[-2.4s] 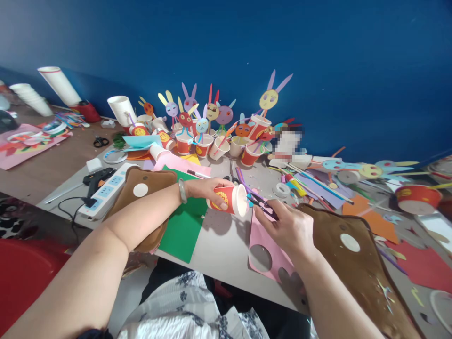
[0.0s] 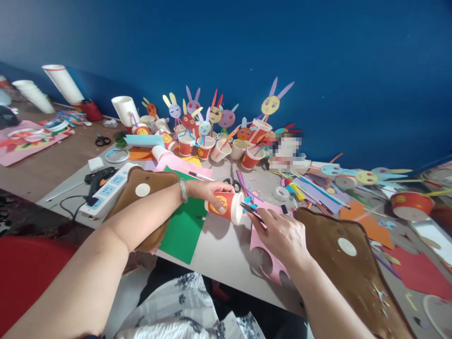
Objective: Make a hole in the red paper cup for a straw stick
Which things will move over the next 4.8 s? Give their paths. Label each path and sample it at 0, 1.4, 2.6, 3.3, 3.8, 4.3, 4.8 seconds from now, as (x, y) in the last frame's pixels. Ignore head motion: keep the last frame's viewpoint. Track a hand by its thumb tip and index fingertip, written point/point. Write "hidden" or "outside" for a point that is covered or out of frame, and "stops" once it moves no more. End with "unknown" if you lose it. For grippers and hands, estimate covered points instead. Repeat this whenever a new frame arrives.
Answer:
red paper cup with yellow emblem: (226, 205) (225, 205) (246, 199) (248, 203) (243, 213) (243, 199) (243, 197)
small dark-handled scissors: (254, 213) (266, 219) (278, 206) (276, 206) (264, 206) (261, 206) (258, 205)
left hand: (224, 215)/(233, 202) (213, 212)/(238, 203) (249, 215)/(250, 188) (246, 200)/(254, 201) (248, 209)/(240, 207) (248, 197)/(238, 198) (246, 195)/(238, 197)
right hand: (251, 212)/(261, 219) (258, 218)/(265, 221) (268, 203)/(269, 216) (260, 206)/(263, 214) (251, 206)/(252, 203) (255, 206)/(256, 213) (255, 207)/(256, 215)

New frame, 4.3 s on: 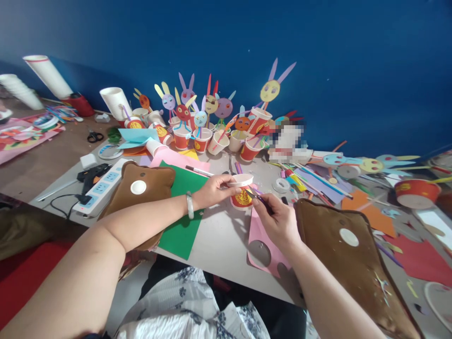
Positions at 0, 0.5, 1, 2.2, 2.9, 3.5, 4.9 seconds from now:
red paper cup with yellow emblem: (241, 192) (241, 190) (241, 188) (239, 180) (238, 180) (240, 185) (238, 188)
small dark-handled scissors: (260, 199) (257, 198) (254, 196) (253, 193) (252, 194) (257, 193) (260, 193)
left hand: (246, 190)/(236, 191) (244, 187)/(236, 190) (245, 191)/(237, 193) (237, 192)/(240, 189) (238, 193)/(241, 190) (245, 197)/(237, 160) (241, 194)/(241, 175)
right hand: (254, 200)/(255, 206) (254, 200)/(254, 209) (254, 200)/(255, 210) (251, 196)/(250, 209) (249, 196)/(249, 208) (262, 194)/(259, 206) (257, 196)/(259, 207)

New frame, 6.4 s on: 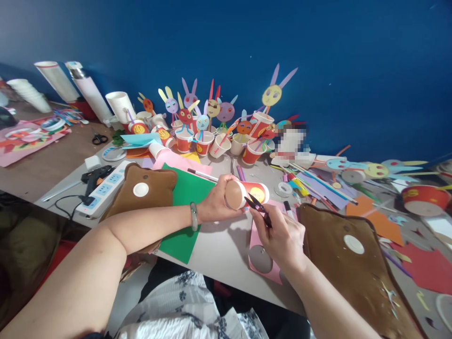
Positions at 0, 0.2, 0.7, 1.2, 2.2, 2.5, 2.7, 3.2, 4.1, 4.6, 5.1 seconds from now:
red paper cup with yellow emblem: (244, 194) (245, 196) (244, 192) (242, 191) (245, 200) (245, 202) (245, 203) (243, 215) (237, 215) (241, 208) (242, 208)
small dark-handled scissors: (259, 208) (259, 209) (259, 209) (259, 209) (262, 210) (264, 211) (265, 210) (265, 212) (268, 213) (264, 208) (265, 208)
left hand: (249, 213)/(237, 181) (248, 213)/(238, 182) (248, 211)/(236, 178) (248, 212)/(235, 178) (246, 220)/(248, 185) (244, 219)/(253, 184) (241, 221)/(255, 184) (237, 219)/(260, 192) (232, 208)/(255, 196) (236, 210)/(251, 186) (237, 211)/(251, 186)
right hand: (253, 210)/(259, 210) (254, 210)/(259, 209) (255, 211)/(259, 215) (253, 210)/(260, 214) (258, 211)/(262, 215) (259, 210)/(264, 215) (261, 210)/(265, 215) (260, 211)/(265, 217) stops

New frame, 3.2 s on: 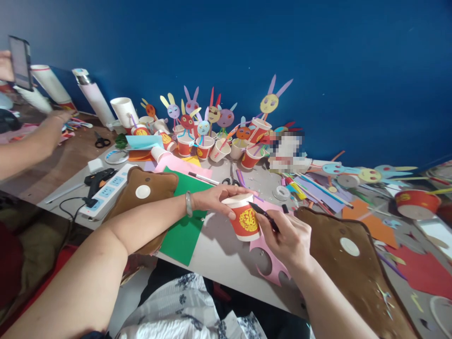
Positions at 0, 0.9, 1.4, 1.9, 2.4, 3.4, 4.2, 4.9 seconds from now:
red paper cup with yellow emblem: (243, 218) (237, 217) (240, 210) (241, 210) (242, 211) (239, 213) (240, 198) (239, 197)
left hand: (237, 221)/(258, 196) (232, 211)/(254, 199) (236, 212)/(251, 190) (237, 214)/(250, 189) (238, 214)/(250, 191) (234, 211)/(253, 193) (243, 211)/(247, 181) (247, 214)/(241, 181)

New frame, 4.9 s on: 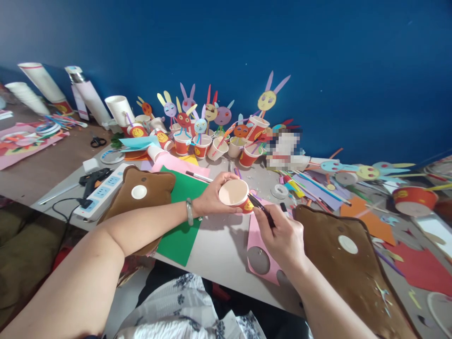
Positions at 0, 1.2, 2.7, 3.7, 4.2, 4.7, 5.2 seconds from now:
red paper cup with yellow emblem: (237, 196) (240, 202) (237, 216) (233, 214) (236, 205) (235, 216) (233, 221)
small dark-handled scissors: (261, 207) (262, 209) (261, 220) (262, 213) (263, 208) (264, 211) (262, 216)
left hand: (244, 213)/(238, 179) (243, 216)/(242, 184) (232, 212)/(250, 194) (231, 212)/(245, 195) (239, 211)/(243, 187) (233, 211)/(247, 196) (229, 216)/(247, 203)
right hand: (257, 209)/(260, 216) (258, 210)/(263, 217) (258, 219)/(261, 225) (256, 215)/(265, 219) (257, 209)/(265, 216) (257, 211)/(266, 216) (258, 217)/(265, 222)

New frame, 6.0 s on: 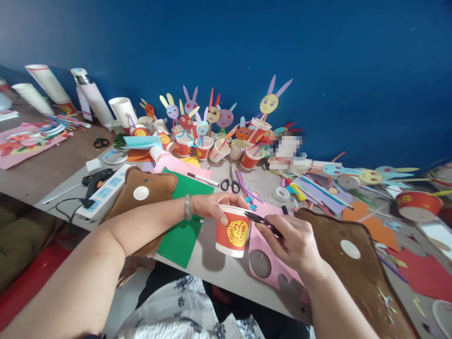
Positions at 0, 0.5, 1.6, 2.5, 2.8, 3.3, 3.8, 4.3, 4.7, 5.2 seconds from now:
red paper cup with yellow emblem: (233, 231) (231, 232) (233, 225) (246, 204) (248, 205) (254, 200) (254, 198) (245, 213) (237, 196) (236, 191)
small dark-handled scissors: (263, 222) (262, 223) (273, 230) (271, 209) (268, 210) (283, 206) (277, 207) (271, 221) (282, 212) (258, 211)
left hand: (228, 225)/(248, 211) (225, 226)/(246, 212) (225, 217)/(252, 207) (245, 207)/(240, 201) (244, 199)/(243, 198) (246, 202)/(240, 196) (246, 208)/(247, 208) (246, 239)/(256, 192) (240, 212)/(242, 183) (235, 198)/(240, 178)
right hand: (259, 223)/(264, 228) (257, 225)/(262, 231) (265, 234)/(267, 233) (242, 215)/(260, 215) (245, 216)/(261, 214) (251, 209)/(278, 214) (251, 211)/(268, 211) (249, 220)/(257, 218) (264, 206)/(271, 217) (251, 211)/(259, 217)

